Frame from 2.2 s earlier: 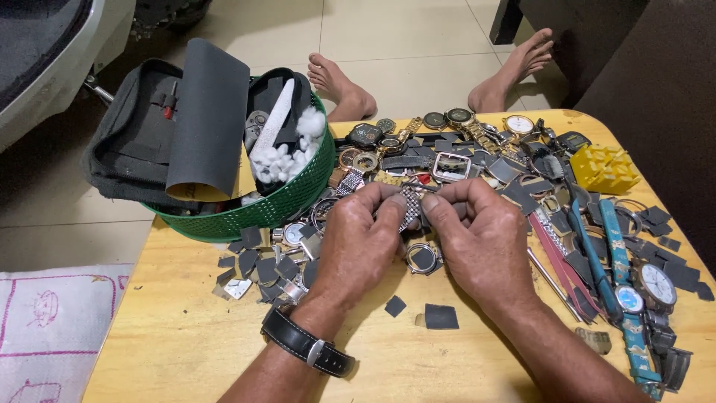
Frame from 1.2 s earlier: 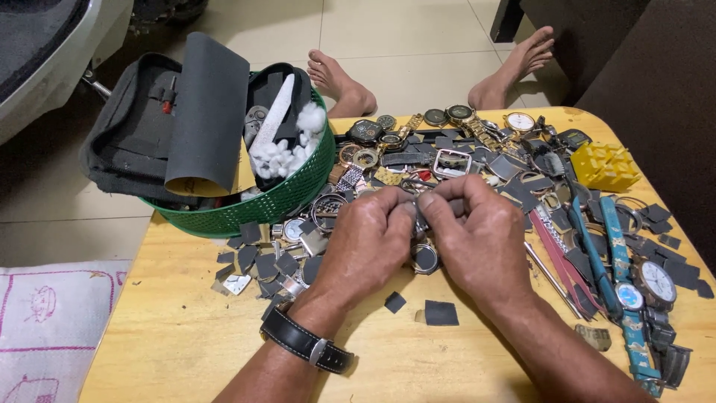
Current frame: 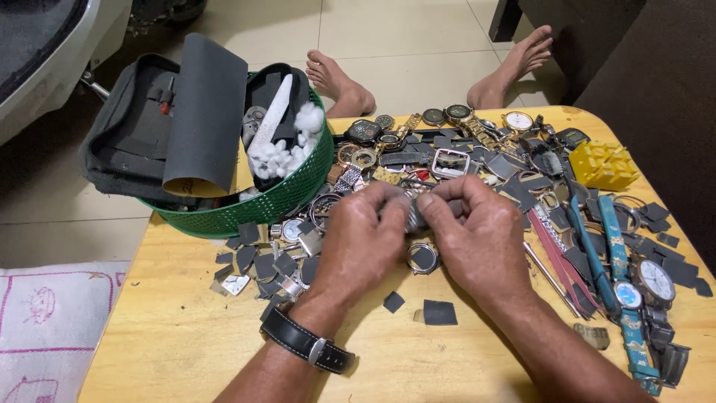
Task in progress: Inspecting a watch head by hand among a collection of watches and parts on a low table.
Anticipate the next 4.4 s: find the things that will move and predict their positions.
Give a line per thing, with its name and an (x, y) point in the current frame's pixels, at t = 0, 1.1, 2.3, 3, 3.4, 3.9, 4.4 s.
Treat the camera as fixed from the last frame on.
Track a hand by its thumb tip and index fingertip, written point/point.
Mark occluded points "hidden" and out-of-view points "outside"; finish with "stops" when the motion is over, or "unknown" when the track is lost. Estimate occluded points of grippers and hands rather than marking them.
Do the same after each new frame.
left hand: (398, 208)/(413, 208) (402, 212)/(417, 214) (398, 203)/(414, 206) (402, 210)/(421, 207) (399, 209)/(417, 208) (411, 214)/(422, 207) (413, 214)/(426, 214)

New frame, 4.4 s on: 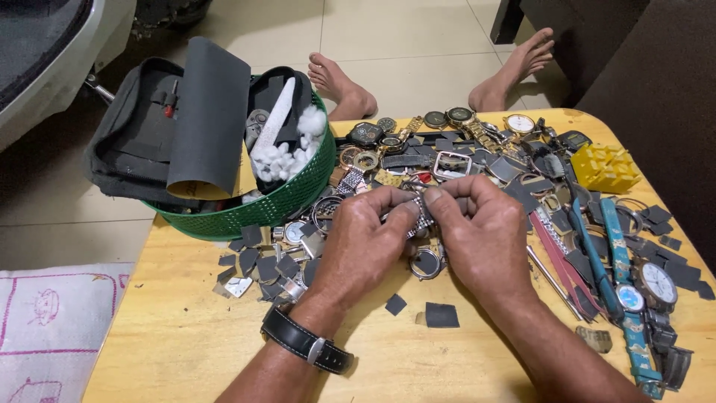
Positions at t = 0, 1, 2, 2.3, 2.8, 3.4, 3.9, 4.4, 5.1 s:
silver watch with metal link bracelet: (421, 216) (422, 217) (422, 215) (424, 216) (424, 216) (412, 204) (416, 212) stops
left hand: (413, 215)/(426, 215) (406, 215)/(423, 211) (409, 209)/(423, 205) (408, 213)/(421, 209) (409, 213)/(422, 209) (400, 203)/(415, 199) (406, 210)/(419, 205) stops

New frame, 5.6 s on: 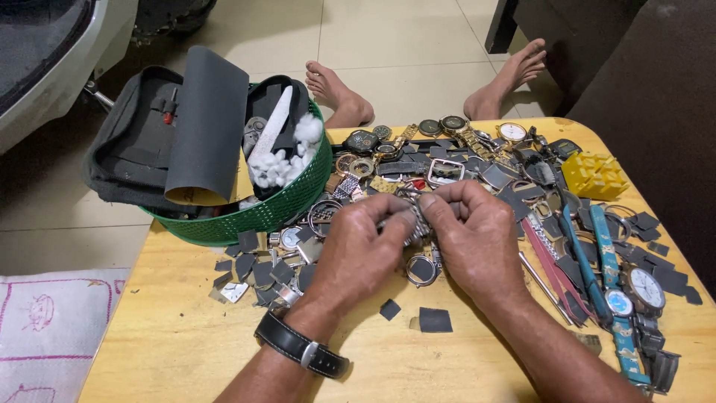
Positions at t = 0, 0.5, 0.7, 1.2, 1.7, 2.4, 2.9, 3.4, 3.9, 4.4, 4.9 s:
silver watch with metal link bracelet: (417, 223) (421, 228) (418, 225) (408, 213) (403, 212) (409, 215) (411, 225) (415, 225) (418, 225) (418, 226) (410, 220)
left hand: (407, 219)/(419, 221) (405, 224)/(419, 224) (402, 224)/(417, 225) (391, 209)/(404, 209) (390, 207)/(403, 207) (395, 209)/(410, 215) (398, 217)/(416, 219) (401, 219)/(417, 223) (400, 218)/(415, 223) (398, 218)/(415, 223) (410, 225)/(421, 219)

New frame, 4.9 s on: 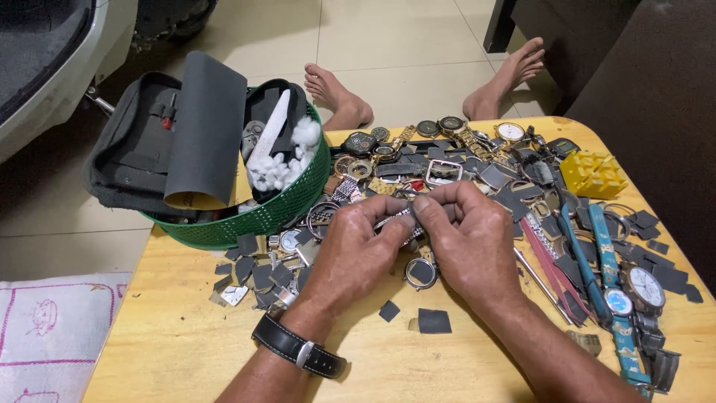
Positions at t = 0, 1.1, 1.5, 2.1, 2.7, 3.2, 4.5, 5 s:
left hand: (406, 227)/(418, 220) (403, 226)/(416, 222) (399, 219)/(412, 215) (394, 218)/(407, 213) (391, 215)/(404, 207) (392, 216)/(403, 208) (391, 213)/(403, 205) (405, 225)/(417, 226)

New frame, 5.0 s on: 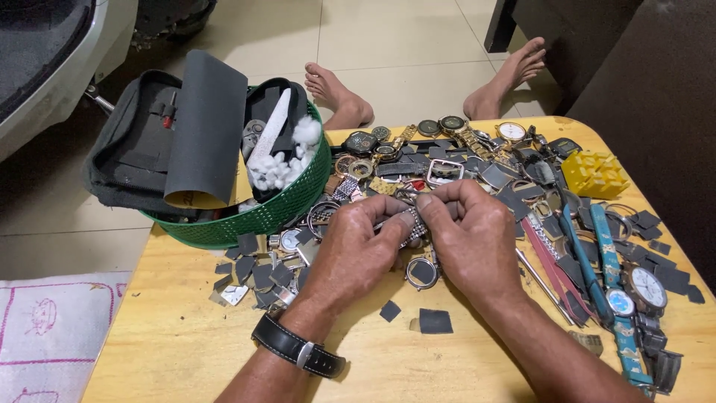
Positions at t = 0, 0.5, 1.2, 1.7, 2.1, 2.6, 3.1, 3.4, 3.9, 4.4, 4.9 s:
silver watch with metal link bracelet: (414, 225) (415, 223) (407, 228) (405, 228) (402, 215) (401, 214) (399, 212) (406, 216) (401, 227) (396, 222) (405, 235)
left hand: (406, 222)/(417, 224) (402, 219)/(415, 222) (399, 225)/(421, 222) (395, 223)/(416, 219) (385, 214)/(403, 207) (388, 214)/(404, 207) (384, 209)/(400, 204) (390, 215)/(409, 213) (385, 208)/(403, 219) (381, 201)/(403, 209) (399, 211)/(410, 232)
right hand: (432, 200)/(431, 202) (434, 202)/(431, 201) (422, 206)/(420, 205) (419, 209)/(418, 208) (417, 212)/(414, 213) (416, 215)/(414, 213) (418, 217)/(416, 215) (429, 202)/(429, 200) (419, 208)/(418, 207) (420, 209)/(420, 209) (432, 197)/(434, 198)

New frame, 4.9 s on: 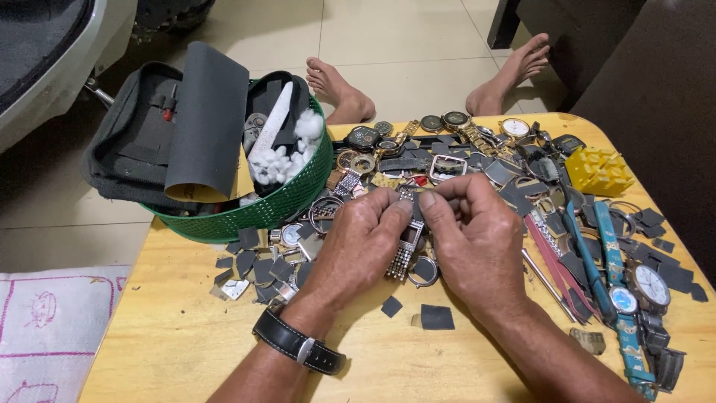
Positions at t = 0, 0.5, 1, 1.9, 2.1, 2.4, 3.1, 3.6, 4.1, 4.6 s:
silver watch with metal link bracelet: (407, 232) (409, 217) (403, 213) (403, 212) (406, 211) (402, 212) (408, 222) (394, 226) (403, 227) (408, 224)
small dark sandpaper piece: (418, 206) (416, 204) (413, 214) (416, 207) (420, 202) (414, 207) (412, 212) (407, 217) hidden hidden
left hand: (402, 208)/(413, 229) (389, 197)/(411, 219) (383, 194)/(404, 215) (390, 201)/(412, 218) (395, 205)/(411, 223) (385, 201)/(407, 218) (406, 226)/(425, 222) (414, 239)/(422, 237) (422, 251)/(420, 229) (425, 248)/(423, 228)
right hand: (435, 194)/(437, 194) (430, 195)/(429, 193) (424, 203)/(420, 200) (433, 196)/(431, 192) (435, 196)/(434, 191) (426, 204)/(424, 198) (427, 203)/(424, 199) (420, 210)/(419, 206) (431, 202)/(432, 198) (436, 197)/(437, 194)

